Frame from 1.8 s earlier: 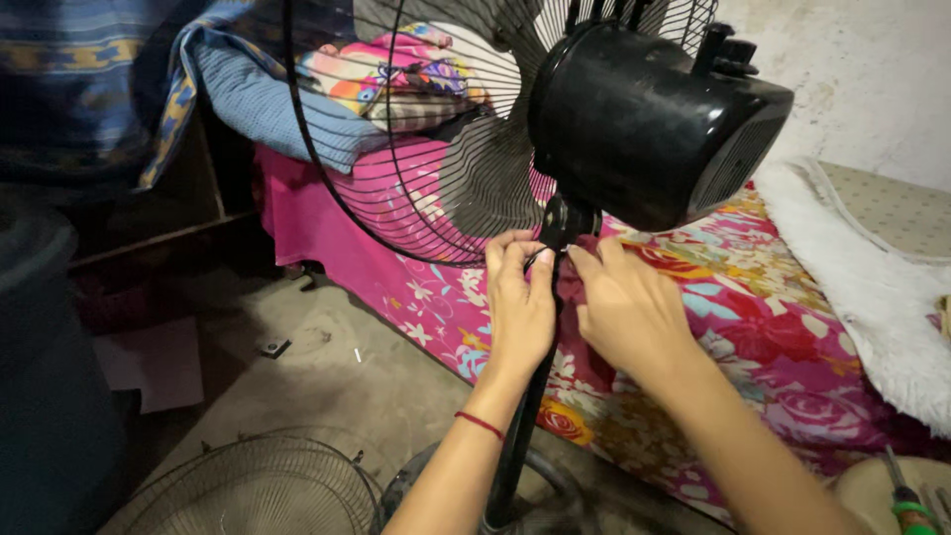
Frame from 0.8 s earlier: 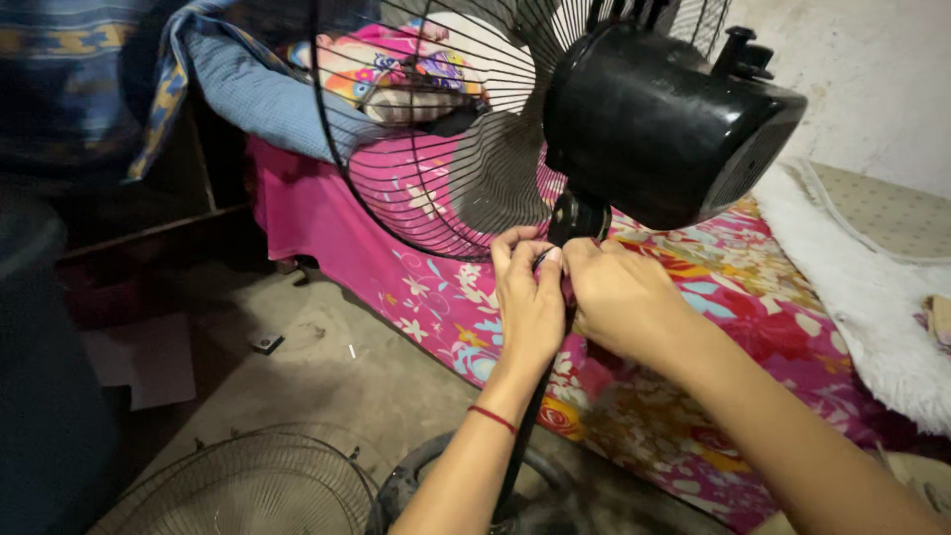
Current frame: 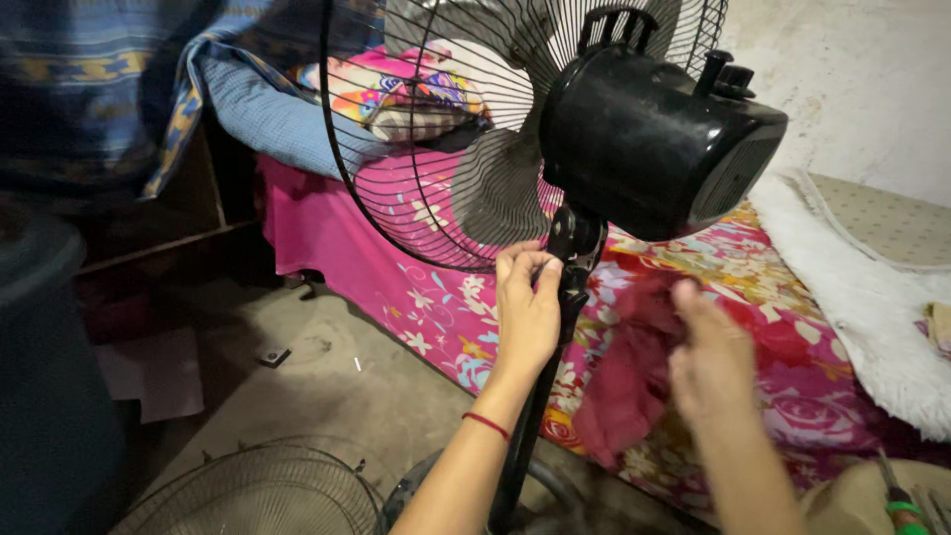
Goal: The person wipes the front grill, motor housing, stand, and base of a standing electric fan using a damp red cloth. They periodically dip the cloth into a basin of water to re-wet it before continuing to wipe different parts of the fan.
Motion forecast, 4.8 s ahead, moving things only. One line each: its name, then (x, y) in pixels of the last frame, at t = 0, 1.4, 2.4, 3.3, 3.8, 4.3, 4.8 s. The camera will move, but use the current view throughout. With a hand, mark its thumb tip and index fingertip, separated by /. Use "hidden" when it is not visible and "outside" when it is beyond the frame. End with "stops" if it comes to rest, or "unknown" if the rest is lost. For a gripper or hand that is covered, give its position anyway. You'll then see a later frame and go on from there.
dark red cloth: (630, 364) (590, 355) (583, 308) (629, 320) (606, 301) (590, 316) (602, 271)
left hand: (554, 261)/(551, 262) (554, 269)/(551, 269) (571, 272)/(559, 273) (550, 276)/(552, 273) (536, 276)/(539, 286) (582, 306)/(578, 294) (605, 316)/(603, 289)
right hand: (661, 293)/(674, 302) (598, 298)/(589, 270) (607, 244)/(613, 249) (681, 266)/(689, 269) (638, 272)/(659, 264) (600, 279)/(615, 273) (600, 281)/(609, 266)

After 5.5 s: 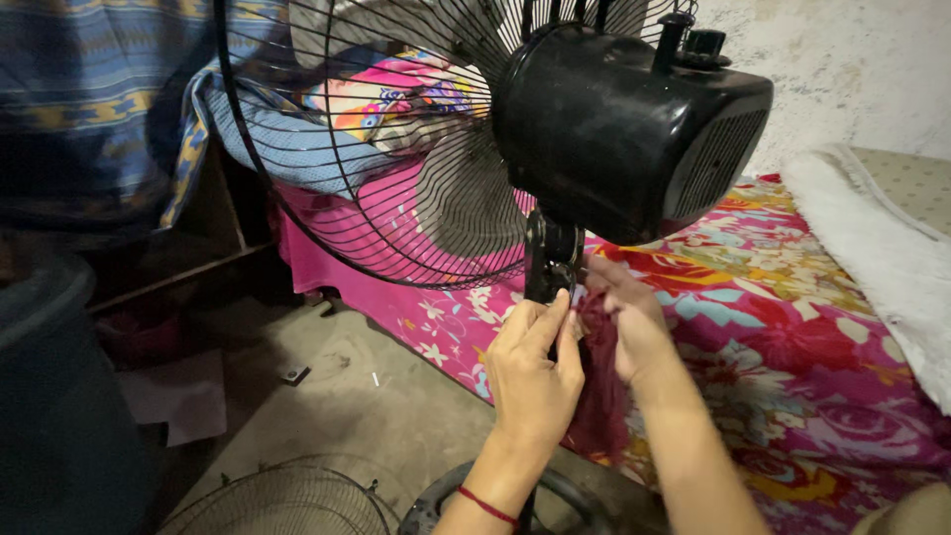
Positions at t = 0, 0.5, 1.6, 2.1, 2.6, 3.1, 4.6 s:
dark red cloth: (599, 372) (604, 394) (587, 401) (591, 391) (631, 432) (590, 406) (551, 304)
left hand: (568, 316)/(568, 291) (577, 325)/(577, 299) (530, 268)/(559, 269) (496, 283)/(508, 284) (536, 412)/(499, 339) (586, 365)/(562, 362) (537, 341)/(548, 325)
right hand: (610, 282)/(587, 263) (634, 299)/(603, 304) (565, 281)/(569, 274) (574, 295)/(581, 292) (669, 293)/(648, 297) (614, 341)/(614, 310) (571, 324)/(561, 308)

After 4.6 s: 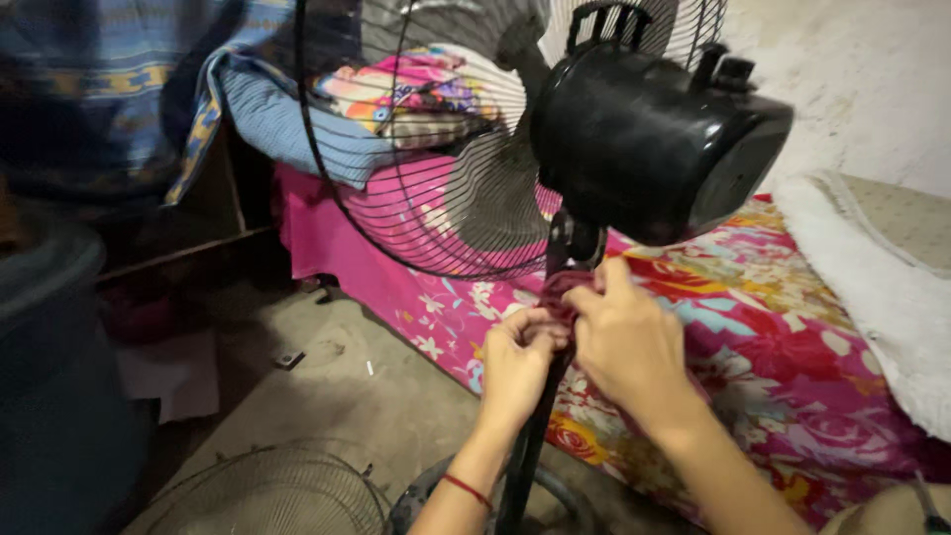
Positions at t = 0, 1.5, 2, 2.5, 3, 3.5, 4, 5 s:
dark red cloth: (566, 297) (578, 292) (584, 322) (574, 327) (556, 366) (559, 366) (526, 483) (570, 422)
left hand: (548, 333)/(558, 319) (551, 308)/(538, 284) (551, 287)/(533, 291) (568, 290)/(536, 282) (590, 282)/(543, 258) (588, 283)/(551, 266) (586, 274)/(548, 255) (565, 352)/(543, 296)
right hand: (584, 316)/(574, 302) (576, 297)/(589, 287) (629, 287)/(602, 282) (589, 287)/(571, 281) (580, 314)/(553, 309) (580, 304)/(547, 291) (541, 437)/(517, 429) (532, 430)/(560, 402)

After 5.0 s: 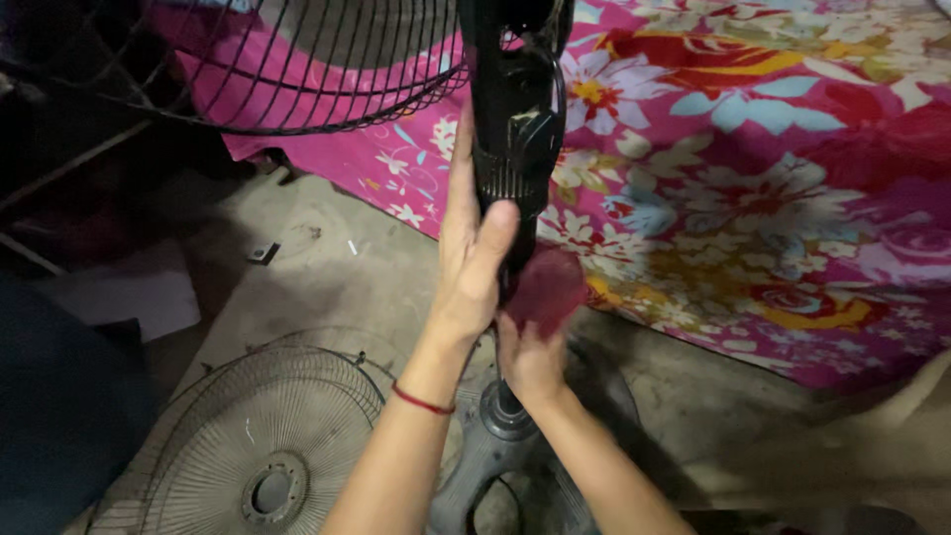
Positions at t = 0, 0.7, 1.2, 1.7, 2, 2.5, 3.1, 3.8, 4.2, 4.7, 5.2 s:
dark red cloth: (545, 291) (518, 324) (510, 391) (532, 291) (548, 351) (568, 80) (574, 166) (418, 230) (479, 288) (709, 76) (548, 79)
left hand: (503, 213)/(468, 127) (504, 299)/(480, 234) (488, 312)/(472, 268) (483, 306)/(511, 279) (531, 300)/(526, 260) (498, 197)/(483, 166) (429, 191)/(461, 135) (283, 197)/(375, 156) (308, 235)/(485, 159) (368, 243)/(358, 222) (487, 166)/(454, 92)
right hand: (501, 308)/(531, 270) (537, 302)/(514, 283) (529, 359)/(506, 367) (514, 309)/(552, 276) (551, 359)/(562, 328) (553, 4)/(574, 23) (592, 140)/(594, 164) (782, 208)/(527, 196) (473, 276)/(515, 169) (613, 135)/(721, 35) (546, 153)/(544, 66)

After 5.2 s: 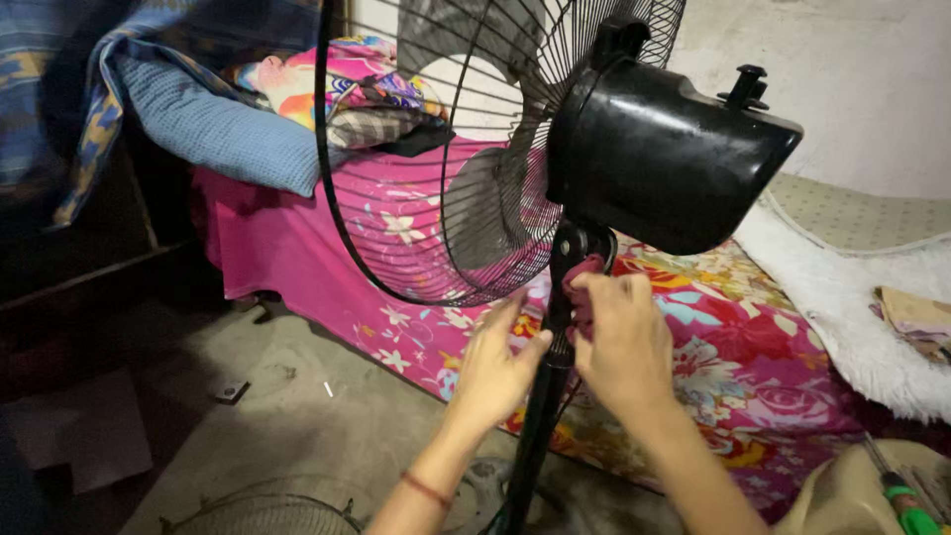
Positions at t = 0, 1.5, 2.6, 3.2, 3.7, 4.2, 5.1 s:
dark red cloth: (582, 291) outside outside outside outside outside outside
round wire front fan grill: (267, 519) (267, 519) outside outside outside outside (579, 524)
left hand: (545, 331)/(524, 289) outside outside outside/(374, 520) (389, 530)/(374, 509) unknown
right hand: (578, 327)/(583, 286) outside outside/(413, 510) outside outside outside outside

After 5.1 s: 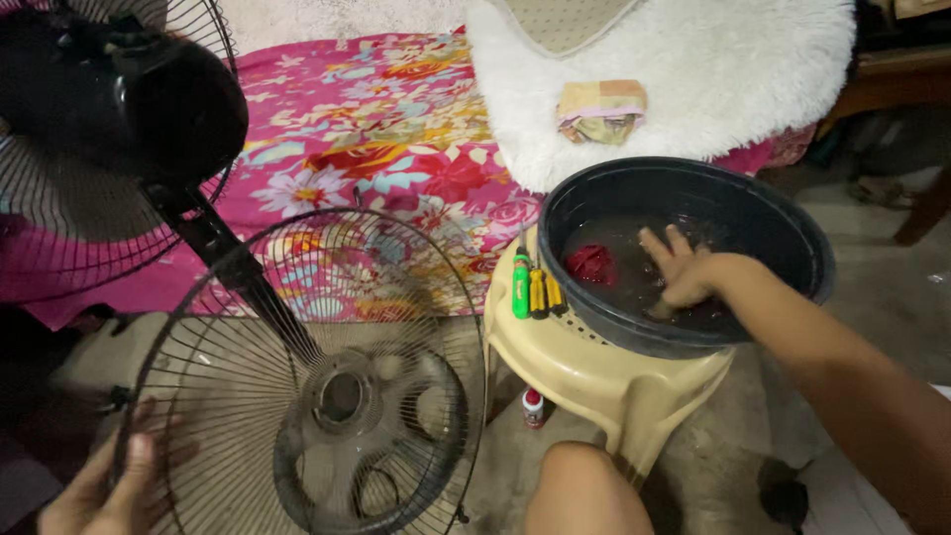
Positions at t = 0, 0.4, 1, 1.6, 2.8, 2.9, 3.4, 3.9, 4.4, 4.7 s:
dark red cloth: (646, 298) (647, 301) (610, 288) (595, 295) (624, 261) (623, 285) (643, 317) (626, 312) (613, 265) (620, 248)
round wire front fan grill: (340, 397) (316, 374) (340, 381) (380, 411) (401, 440) (402, 440) (398, 450) (394, 451) (377, 454) (368, 449)
left hand: (110, 447)/(95, 435) (76, 333)/(88, 314) (380, 218)/(379, 207) (393, 275)/(391, 213) (414, 297)/(403, 227) (414, 304)/(402, 230) (419, 301)/(401, 232) (415, 302)/(398, 233) (397, 303)/(385, 239) (368, 297)/(360, 259)
right hand: (651, 313)/(643, 234) (609, 277)/(611, 286) (600, 247)/(599, 241) (600, 292)/(596, 284) (614, 228)/(606, 237) (609, 249)/(601, 258) (593, 292)/(593, 328) (590, 299)/(584, 291) (588, 239)/(595, 248) (617, 228)/(615, 214)

